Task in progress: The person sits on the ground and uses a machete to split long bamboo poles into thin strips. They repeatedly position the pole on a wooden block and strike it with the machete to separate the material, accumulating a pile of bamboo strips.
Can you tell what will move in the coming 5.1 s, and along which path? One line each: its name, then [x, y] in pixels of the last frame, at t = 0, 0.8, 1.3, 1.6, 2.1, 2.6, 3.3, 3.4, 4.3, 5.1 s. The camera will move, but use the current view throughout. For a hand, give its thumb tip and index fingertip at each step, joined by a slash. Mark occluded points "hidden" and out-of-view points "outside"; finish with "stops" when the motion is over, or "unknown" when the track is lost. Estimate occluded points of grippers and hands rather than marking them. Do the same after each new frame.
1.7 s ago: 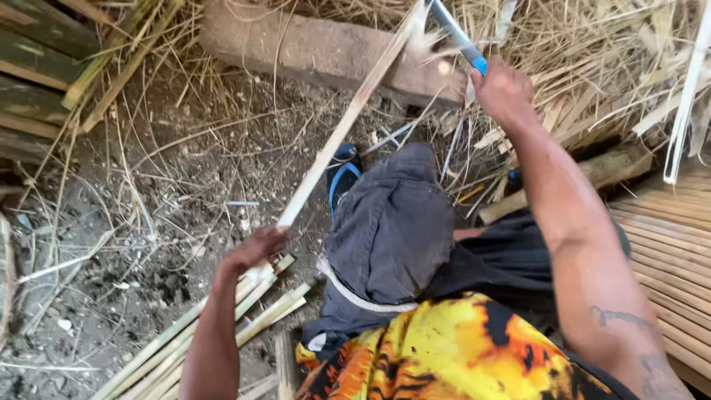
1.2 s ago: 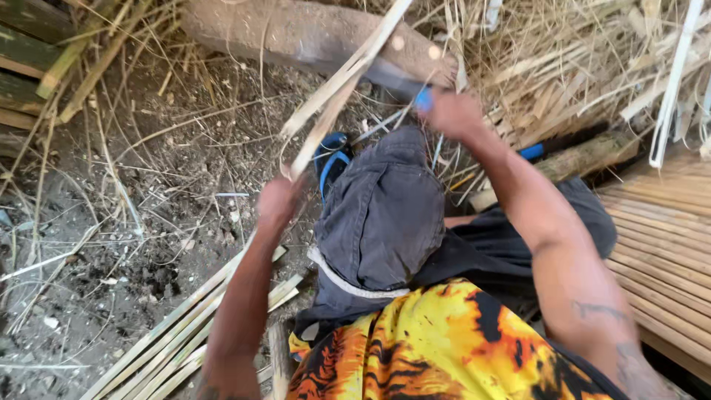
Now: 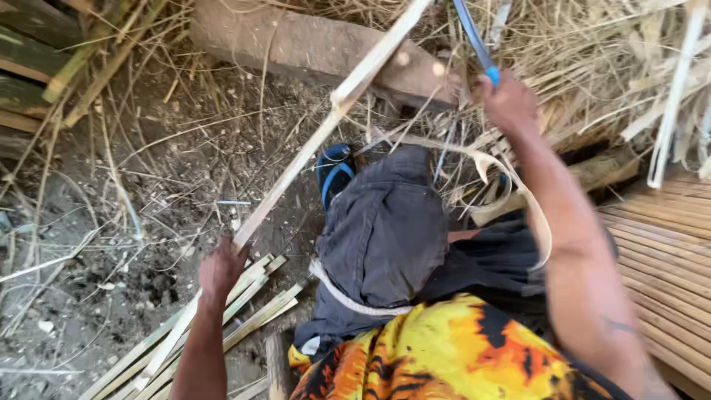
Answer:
machete with blue handle: [475, 39] [369, 112] [407, 62] [359, 152] [463, 49] [441, 55] [377, 101] [516, 29] [468, 129] [464, 102]
long pale bamboo strip: [298, 164] [323, 162] [311, 164] [314, 169] [329, 153] [312, 156] [290, 180] [306, 174] [407, 101] [407, 101]
short tan bamboo shaving: hidden hidden hidden hidden hidden [358, 154] [358, 154] [358, 154] [349, 89] hidden
left hand: [252, 238]/[227, 231] [306, 187]/[291, 181] [282, 226]/[268, 219] [276, 224]/[265, 217] [335, 167]/[321, 153] [298, 176]/[284, 177] [252, 232]/[244, 225] [225, 272]/[213, 260] [337, 122]/[330, 120] unknown
right hand: [483, 79]/[495, 87] [406, 143]/[424, 142] [441, 102]/[462, 98] [436, 105]/[453, 104] [471, 81]/[488, 84] [450, 84]/[470, 90] [444, 96]/[463, 99] [514, 53]/[529, 66] [453, 151]/[449, 163] [447, 155]/[449, 164]

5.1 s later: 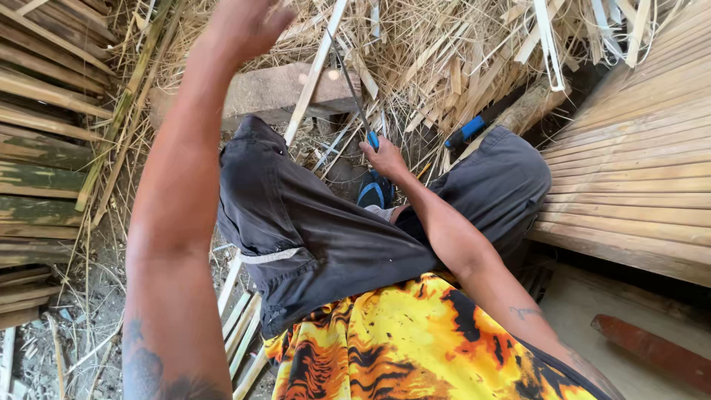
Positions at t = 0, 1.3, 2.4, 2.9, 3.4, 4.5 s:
machete with blue handle: [355, 98] [299, 141] [282, 121] [297, 135] [375, 35] [386, 32]
long pale bamboo strip: [302, 106] [264, 174] [281, 156] [277, 174] [271, 194] [275, 200]
right hand: [363, 144]/[374, 152] [343, 133]/[360, 124] [328, 144]/[343, 139] [349, 135]/[364, 130] [398, 60]/[418, 63] [390, 62]/[406, 72]

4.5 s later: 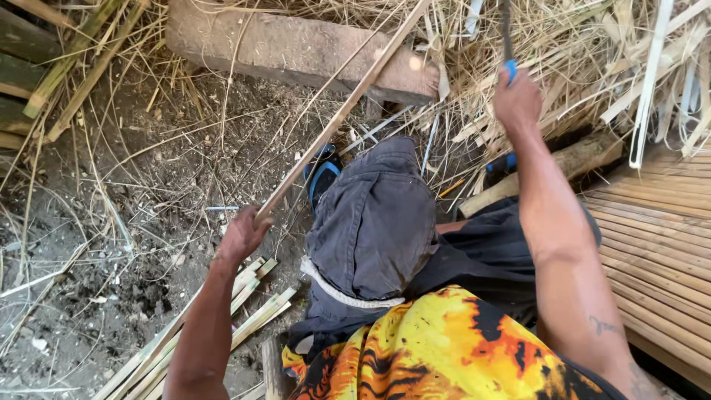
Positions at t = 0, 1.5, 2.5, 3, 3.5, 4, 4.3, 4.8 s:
machete with blue handle: [507, 36] [435, 75] [418, 45] [521, 56] [436, 51] [431, 71] [415, 77] [441, 80]
long pale bamboo strip: [302, 164] [295, 172] [300, 160] [280, 185] [198, 186] [17, 134] [96, 78] [296, 104]
left hand: [267, 215]/[262, 214] [261, 220]/[256, 208] [288, 176]/[293, 185] [263, 209]/[258, 204] [199, 152]/[210, 149] [25, 75]/outside outside [295, 127]/[275, 107]
right hand: [495, 72]/[503, 87] [482, 111]/[499, 106] [430, 94]/[447, 100] [510, 69]/[520, 79] [435, 114]/[433, 117] [433, 128]/[434, 137] [426, 135]/[430, 146] [438, 143]/[437, 153]

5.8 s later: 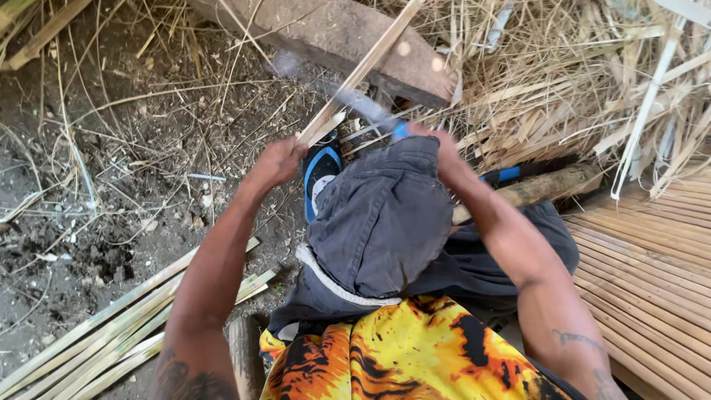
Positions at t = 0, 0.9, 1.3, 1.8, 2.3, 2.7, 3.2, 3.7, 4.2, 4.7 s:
machete with blue handle: [350, 98] [395, 46] [315, 107] [304, 140] [458, 42] [353, 86] [470, 37] [384, 56] [412, 52] [416, 54]
long pale bamboo strip: [328, 111] [256, 155] [274, 147] [274, 168] [277, 144] [292, 136] [268, 158] [285, 144] [266, 159] [213, 201]
left hand: [303, 144]/[301, 152] [216, 206]/[204, 223] [269, 154]/[266, 153] [273, 173]/[263, 180] [255, 179]/[243, 163] [272, 162]/[264, 169] [224, 208]/[217, 206] [280, 155]/[277, 164] [243, 196]/[234, 204] [329, 72]/[330, 80]
right hand: [398, 142]/[411, 137] [431, 92]/[439, 90] [387, 130]/[405, 121] [370, 148]/[384, 138] [467, 73]/[477, 85] [402, 132]/[417, 127] [464, 73]/[468, 92] [411, 114]/[428, 111] [421, 97]/[440, 99] [426, 86]/[433, 101]

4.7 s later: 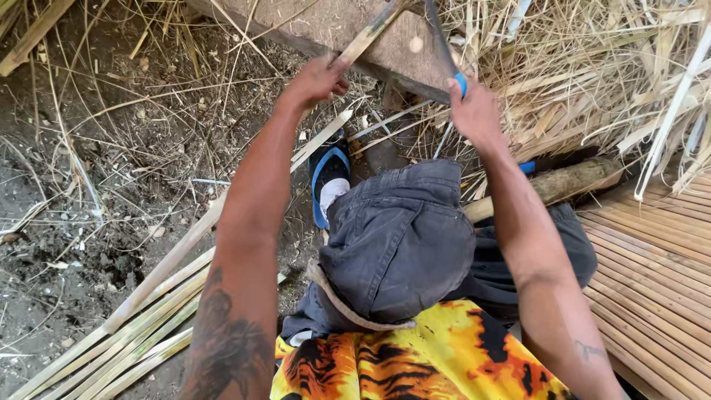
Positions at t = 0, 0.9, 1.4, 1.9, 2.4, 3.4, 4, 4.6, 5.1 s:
machete with blue handle: [442, 44] [448, 35] [375, 70] [403, 56] [447, 59] [470, 39] [508, 24] [461, 43] [497, 36]
long pale bamboo strip: [222, 206] [276, 169] [287, 162] [270, 165] [265, 188] [302, 160] [270, 164] [295, 156] [274, 169]
left hand: [343, 64]/[345, 72] [262, 191]/[256, 186] [284, 173]/[278, 183] [256, 186]/[253, 181] [349, 103]/[347, 75] [300, 173]/[296, 179] [266, 184]/[252, 175] [287, 161]/[289, 164] [252, 198]/[252, 202]
right hand: [452, 82]/[458, 97] [464, 87]/[470, 80] [425, 128]/[443, 121] [429, 124]/[445, 121] [450, 104]/[467, 108] [465, 90]/[484, 91] [502, 62]/[521, 69] [465, 92]/[483, 97] [493, 56]/[508, 62]

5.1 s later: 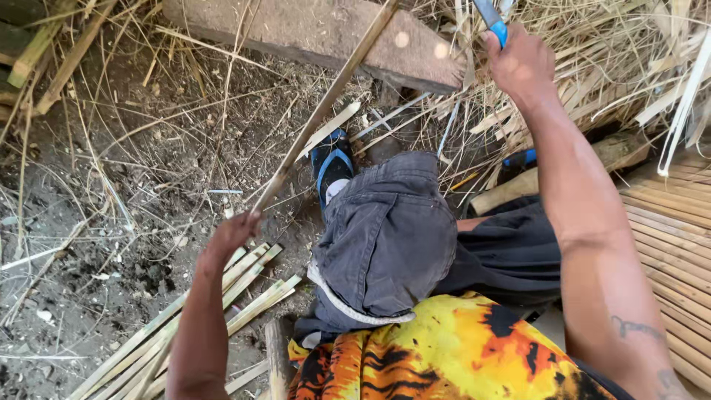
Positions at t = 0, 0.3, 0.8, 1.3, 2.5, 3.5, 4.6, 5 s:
machete with blue handle: [489, 16] [467, 25] [502, 20] [379, 81] [400, 102] [402, 46] outside [360, 111]
long pale bamboo strip: [280, 174] [318, 105] [303, 160] [318, 159] [314, 166] [304, 166] [302, 164] [309, 155]
left hand: [261, 205]/[262, 208] [327, 102]/[317, 89] [301, 174]/[298, 174] [311, 165]/[313, 177] [309, 175]/[309, 191] [314, 158]/[308, 162] [318, 160]/[308, 155] [322, 157]/[305, 157]
right hand: [486, 37]/[504, 41] [468, 56]/[479, 68] [485, 53]/[495, 58] [429, 118]/[453, 110] [471, 106]/[489, 101] [454, 94]/[470, 85] [546, 26]/[548, 46] [428, 122]/[446, 114]

